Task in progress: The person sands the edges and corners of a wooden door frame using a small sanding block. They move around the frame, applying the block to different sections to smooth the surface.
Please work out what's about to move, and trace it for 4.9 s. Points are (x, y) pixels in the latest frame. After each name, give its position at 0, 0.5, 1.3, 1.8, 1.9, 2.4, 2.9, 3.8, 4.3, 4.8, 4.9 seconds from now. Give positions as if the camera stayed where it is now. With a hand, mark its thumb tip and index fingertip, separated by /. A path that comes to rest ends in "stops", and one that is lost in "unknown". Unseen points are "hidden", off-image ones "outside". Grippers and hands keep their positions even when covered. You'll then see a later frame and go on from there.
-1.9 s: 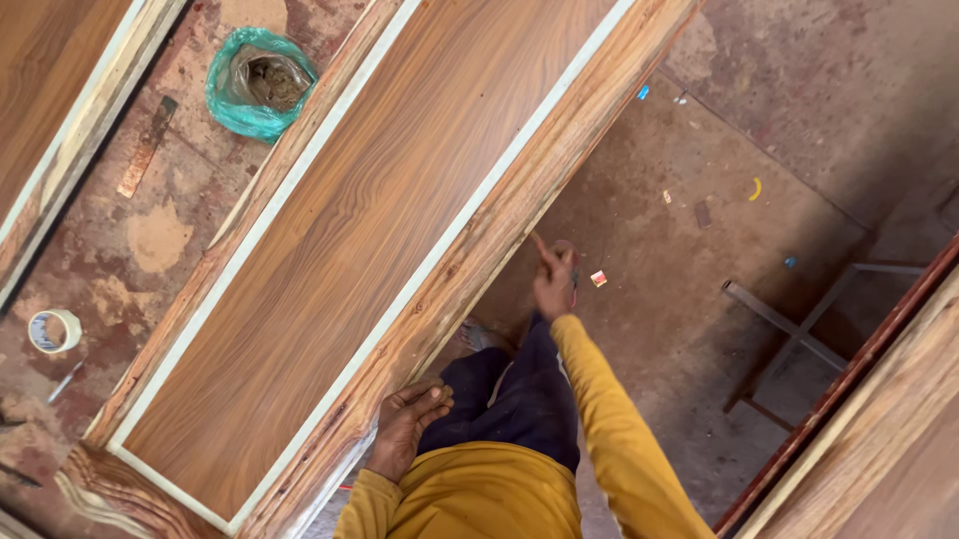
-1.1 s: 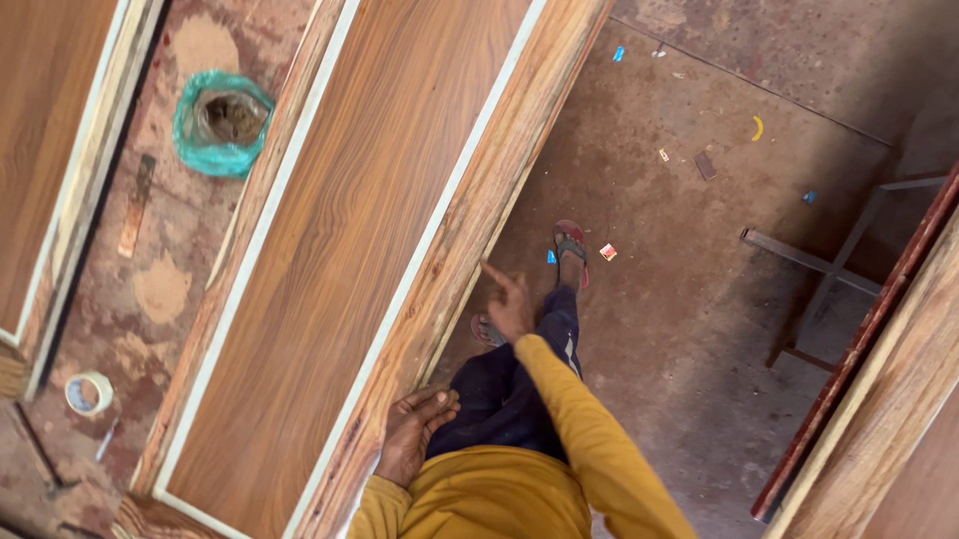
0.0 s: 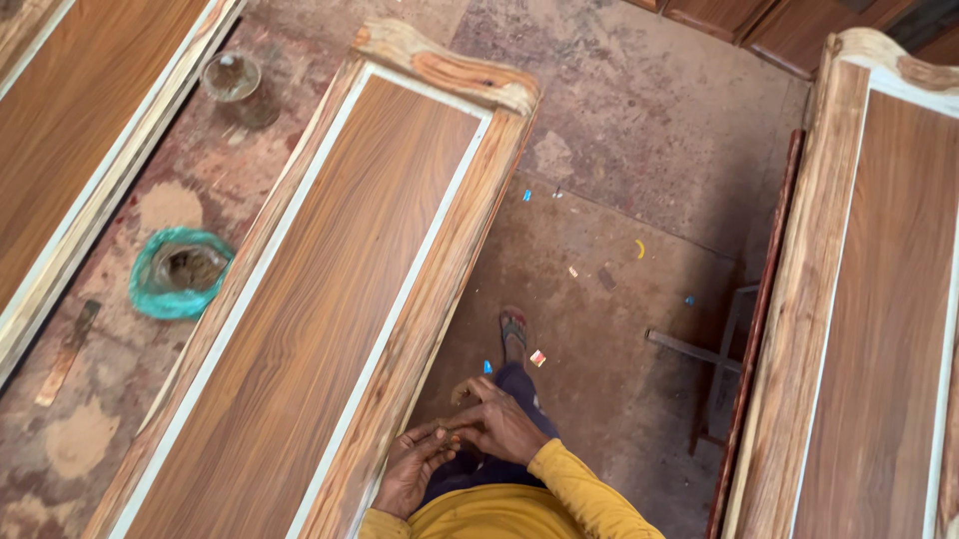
small brown lump of wood filler: (447, 436) (470, 330) (450, 302) (455, 309) (452, 315) (452, 322) (453, 331) (462, 328) (456, 332) stops
left hand: (441, 430)/(447, 427) (468, 326)/(469, 322) (445, 293)/(445, 295) (450, 302)/(450, 303) (447, 309)/(446, 310) (447, 317)/(446, 318) (448, 326)/(447, 326) (459, 323)/(458, 323) (452, 327)/(451, 327) stops
right hand: (458, 437)/(443, 422) (513, 261)/(511, 260) (498, 222)/(494, 200) (510, 234)/(505, 209) (510, 236)/(505, 211) (504, 264)/(494, 225) (505, 231)/(502, 208) (513, 230)/(510, 207) (494, 270)/(483, 249) (501, 229)/(501, 204) (501, 242)/(496, 217)

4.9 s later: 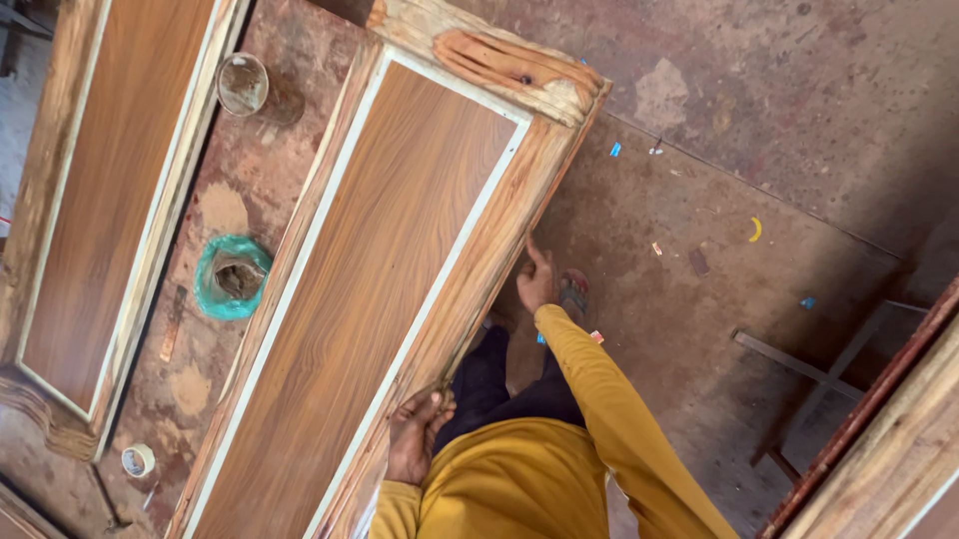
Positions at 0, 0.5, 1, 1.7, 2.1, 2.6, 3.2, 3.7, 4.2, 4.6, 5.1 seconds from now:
small brown lump of wood filler: (444, 397) (451, 395) (456, 388) (454, 394) (463, 405) (426, 447) (418, 537) outside outside outside outside
left hand: (438, 398)/(443, 391) (444, 393)/(448, 385) (451, 386)/(455, 377) (448, 394)/(454, 387) (457, 404)/(460, 392) (417, 448)/(421, 439) (398, 538)/(414, 531) outside outside outside outside
right hand: (530, 267)/(527, 237) (535, 240)/(538, 211) (522, 301)/(507, 279) (524, 265)/(528, 233) (544, 241)/(547, 215) (461, 402)/(462, 353) outside outside outside outside outside

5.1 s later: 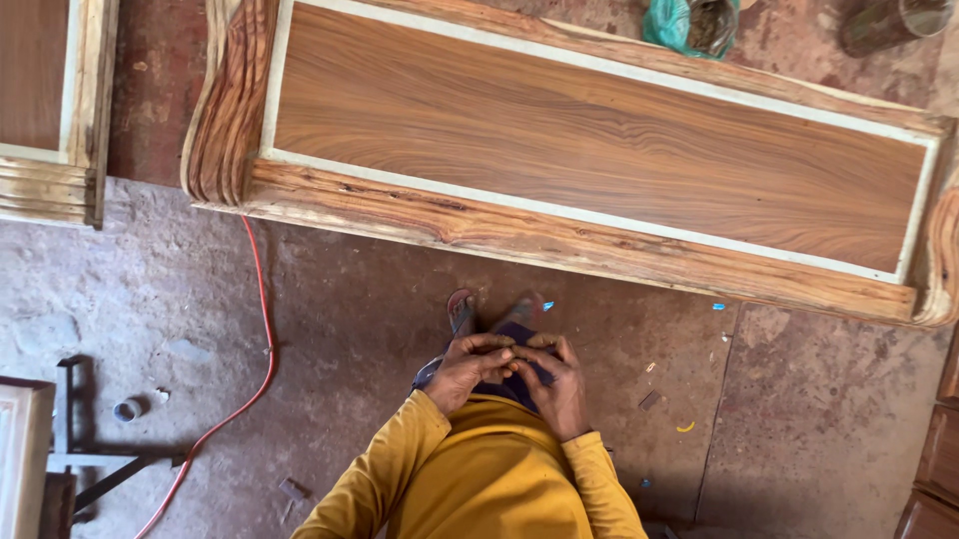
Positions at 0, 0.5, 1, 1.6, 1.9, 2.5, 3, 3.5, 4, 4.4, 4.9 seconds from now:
small brown lump of wood filler: (509, 353) (458, 334) (331, 288) (331, 265) (337, 259) (332, 259) (326, 258) (313, 256) (302, 233) (294, 230) (338, 286)
left hand: (506, 352)/(511, 345) (449, 327)/(456, 324) (330, 280)/(339, 281) (332, 256)/(341, 257) (339, 251)/(344, 256) (336, 253)/(341, 255) (328, 253)/(334, 255) (315, 249)/(320, 251) (300, 225)/(308, 224) (290, 222)/(299, 221) (339, 289)/(351, 288)
right hand: (517, 366)/(519, 348) (470, 338)/(474, 330) (484, 288)/(490, 272) (459, 276)/(471, 257) (466, 280)/(493, 257) (407, 277)/(440, 249) (413, 276)/(438, 257) (431, 269)/(469, 249) (443, 272)/(475, 246) (297, 275)/(297, 265) (339, 293)/(344, 269)

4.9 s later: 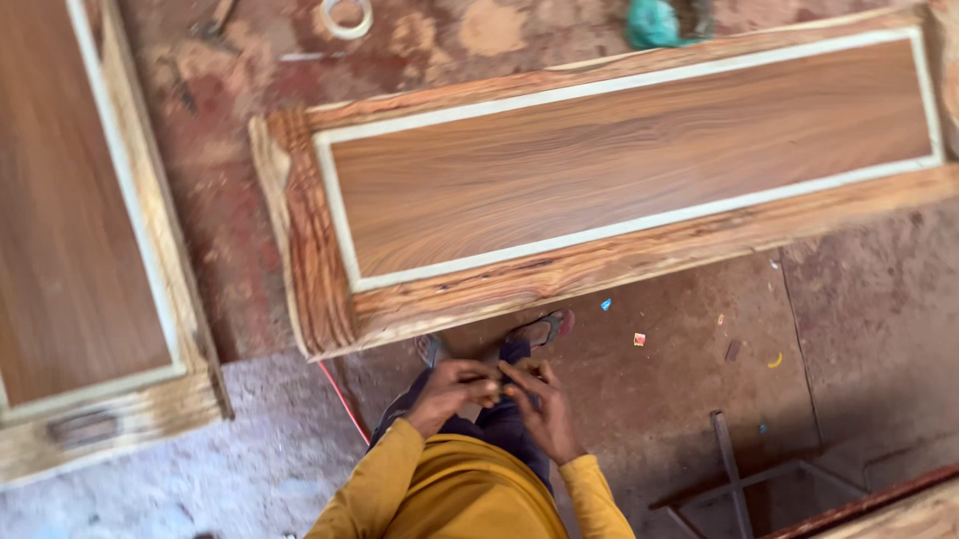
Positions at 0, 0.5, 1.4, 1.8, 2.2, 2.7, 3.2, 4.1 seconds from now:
small brown lump of wood filler: (496, 382) (478, 416) (431, 378) (402, 363) (359, 351) (360, 345) (368, 336) (382, 347)
left hand: (494, 384)/(497, 377) (482, 423)/(490, 411) (425, 370)/(433, 369) (396, 356)/(406, 358) (354, 348)/(365, 348) (355, 341)/(365, 343) (362, 333)/(372, 336) (382, 349)/(390, 362)
right hand: (509, 389)/(503, 366) (485, 424)/(474, 408) (498, 299)/(491, 282) (480, 313)/(481, 274) (499, 297)/(499, 270) (484, 312)/(476, 279) (476, 305)/(482, 288) (379, 355)/(379, 337)

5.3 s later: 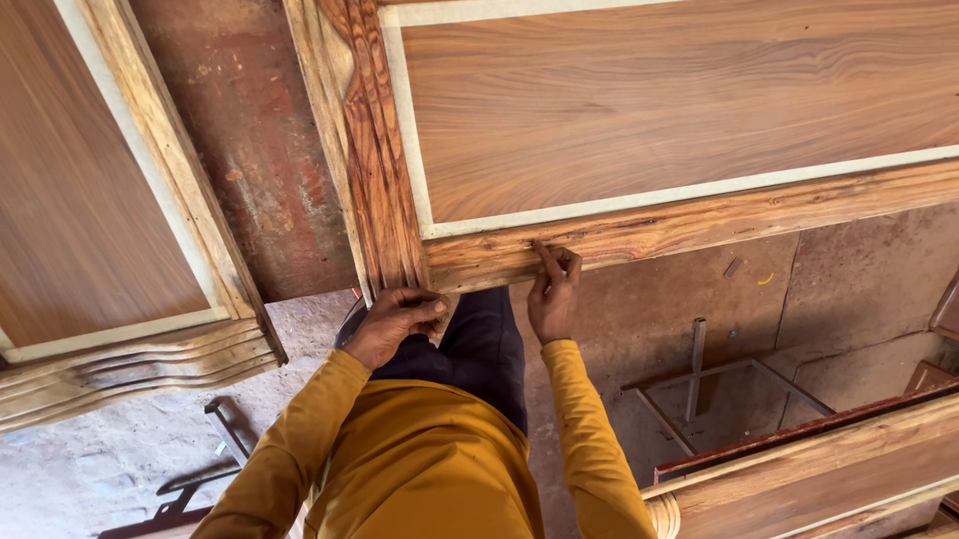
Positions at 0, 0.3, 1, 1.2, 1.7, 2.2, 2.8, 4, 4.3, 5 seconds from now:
right hand: (545, 268)/(537, 241) (525, 285)/(523, 246) (516, 297)/(506, 250) (556, 291)/(555, 259) (573, 270)/(577, 231) (549, 280)/(549, 235) (549, 284)/(539, 240) (600, 265)/(593, 241) (601, 269)/(592, 235) (591, 274)/(583, 234)

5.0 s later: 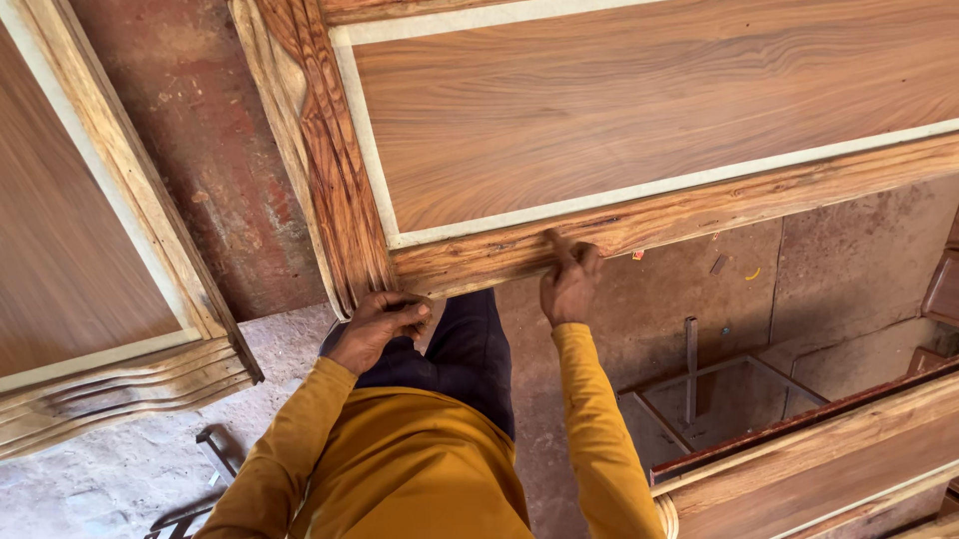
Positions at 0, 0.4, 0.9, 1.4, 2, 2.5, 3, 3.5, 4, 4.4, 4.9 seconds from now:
small brown lump of wood filler: (424, 308) (419, 312) (412, 303) (315, 319) (303, 355) (370, 463) (311, 504) outside (247, 509) (254, 513) (273, 510)
left hand: (425, 307)/(429, 307) (418, 309)/(424, 309) (409, 304)/(416, 305) (301, 311)/(314, 307) (290, 351)/(301, 345) (358, 467)/(365, 454) (294, 511)/(300, 497) outside/(181, 530) (230, 513)/(242, 498) (238, 520)/(245, 503) (256, 517)/(266, 499)
right hand: (560, 273)/(549, 234) (562, 273)/(557, 239) (541, 272)/(525, 251) (460, 316)/(449, 299) (441, 340)/(423, 331) (460, 330)/(444, 320) (387, 356)/(368, 343) (266, 332)/(217, 324) (284, 338)/(257, 315) (284, 331)/(261, 310) (259, 319)/(234, 321)

